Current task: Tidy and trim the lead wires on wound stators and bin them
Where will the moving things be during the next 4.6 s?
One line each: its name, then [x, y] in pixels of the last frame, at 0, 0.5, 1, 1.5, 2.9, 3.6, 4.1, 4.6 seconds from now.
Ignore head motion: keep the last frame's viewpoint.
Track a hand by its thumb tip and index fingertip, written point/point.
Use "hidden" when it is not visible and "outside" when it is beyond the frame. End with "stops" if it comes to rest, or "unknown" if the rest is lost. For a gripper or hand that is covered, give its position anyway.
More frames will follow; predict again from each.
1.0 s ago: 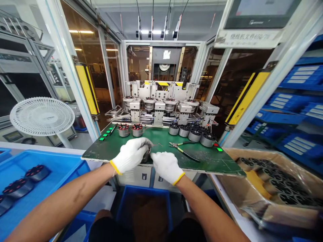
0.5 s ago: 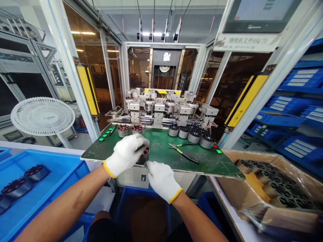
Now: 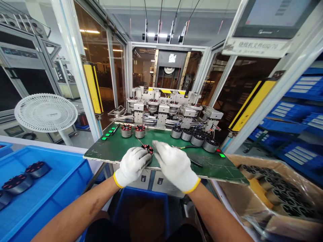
left hand: [148, 161]/[151, 156] [152, 157]/[150, 156] [154, 159]/[150, 156] [152, 162]/[150, 156] [153, 162]/[152, 146] [151, 162]/[152, 146] [147, 163]/[153, 148] [145, 163]/[153, 149]
right hand: [156, 154]/[154, 146] [151, 174]/[150, 172] [159, 167]/[158, 168] [163, 154]/[161, 145] [155, 156]/[155, 162] [155, 150]/[157, 160] [153, 163]/[150, 163] [148, 164]/[149, 173]

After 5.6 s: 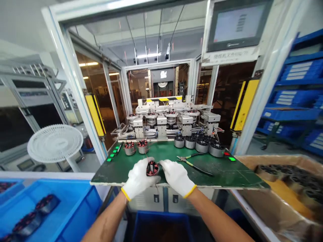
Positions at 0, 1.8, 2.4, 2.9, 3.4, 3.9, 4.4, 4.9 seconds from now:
left hand: [159, 179]/[154, 160] [155, 177]/[157, 162] [155, 181]/[157, 163] [156, 180]/[157, 162] [155, 175]/[158, 163] [156, 179]/[161, 175] [156, 176]/[163, 173] [158, 192]/[162, 191]
right hand: [166, 167]/[161, 163] [145, 183]/[137, 182] [157, 159]/[155, 159] [158, 159]/[155, 160] [161, 185]/[159, 188] [160, 186]/[160, 192] [168, 177]/[164, 169] [166, 174]/[164, 170]

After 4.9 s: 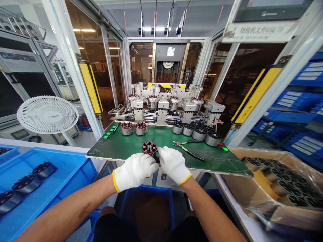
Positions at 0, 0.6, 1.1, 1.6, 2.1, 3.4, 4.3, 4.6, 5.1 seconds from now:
copper-wound stator: [149, 150] [149, 158] [150, 155] [151, 149] [151, 154] [151, 150] stops
left hand: [151, 168]/[155, 168] [160, 141]/[161, 143] [153, 151]/[155, 150] [152, 158]/[156, 153] [156, 153]/[155, 151] [156, 158]/[156, 149] [154, 157]/[154, 140] stops
right hand: [161, 154]/[159, 151] [159, 164]/[158, 163] [156, 165]/[156, 164] [158, 155]/[157, 150] [157, 169]/[156, 168] [168, 156]/[165, 156] [155, 156]/[153, 145] [159, 154]/[160, 149] [163, 151]/[161, 154]

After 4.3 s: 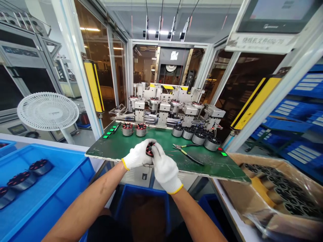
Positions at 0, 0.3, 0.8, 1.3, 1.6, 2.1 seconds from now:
right hand: [154, 158]/[152, 146] [159, 155]/[159, 151] [162, 153]/[160, 156] unknown

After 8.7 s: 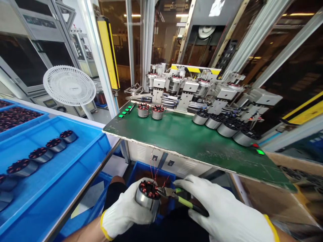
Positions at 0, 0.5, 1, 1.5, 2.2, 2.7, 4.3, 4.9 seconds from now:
copper-wound stator: [148, 197] [148, 201] [147, 203] [145, 206] [144, 208] [147, 209] [0, 161] outside
green-handled cutting pliers: [180, 197] [177, 205] [184, 198] [182, 200] [178, 203] [173, 196] hidden hidden
left hand: [153, 208]/[154, 189] [150, 227]/[155, 191] [144, 226]/[149, 185] [143, 222]/[144, 184] [142, 222]/[144, 188] [145, 225]/[146, 190] [18, 172]/[1, 156] [31, 175]/[9, 172]
right hand: [196, 208]/[177, 183] [193, 219]/[174, 199] [198, 213]/[180, 191] [204, 215]/[182, 186] [195, 217]/[176, 194] [196, 212]/[173, 183] unknown

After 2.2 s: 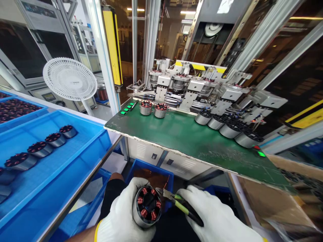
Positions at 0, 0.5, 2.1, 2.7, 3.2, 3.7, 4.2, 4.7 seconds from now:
copper-wound stator: [147, 206] [149, 207] outside outside hidden hidden hidden hidden
copper-wound stator: [160, 111] [160, 111] [160, 111] [160, 111] [160, 111] [161, 111] [168, 123] [173, 135]
green-handled cutting pliers: [180, 202] [175, 195] hidden hidden [188, 133] [206, 138] [207, 137] [225, 138]
left hand: [145, 220]/[147, 186] [147, 222]/[149, 188] [18, 166]/outside [30, 170]/[7, 166] [83, 117]/[67, 100] [169, 116]/[165, 109] [179, 133]/[173, 125] [178, 146]/[178, 137]
right hand: [197, 216]/[178, 193] [198, 211]/[176, 182] unknown

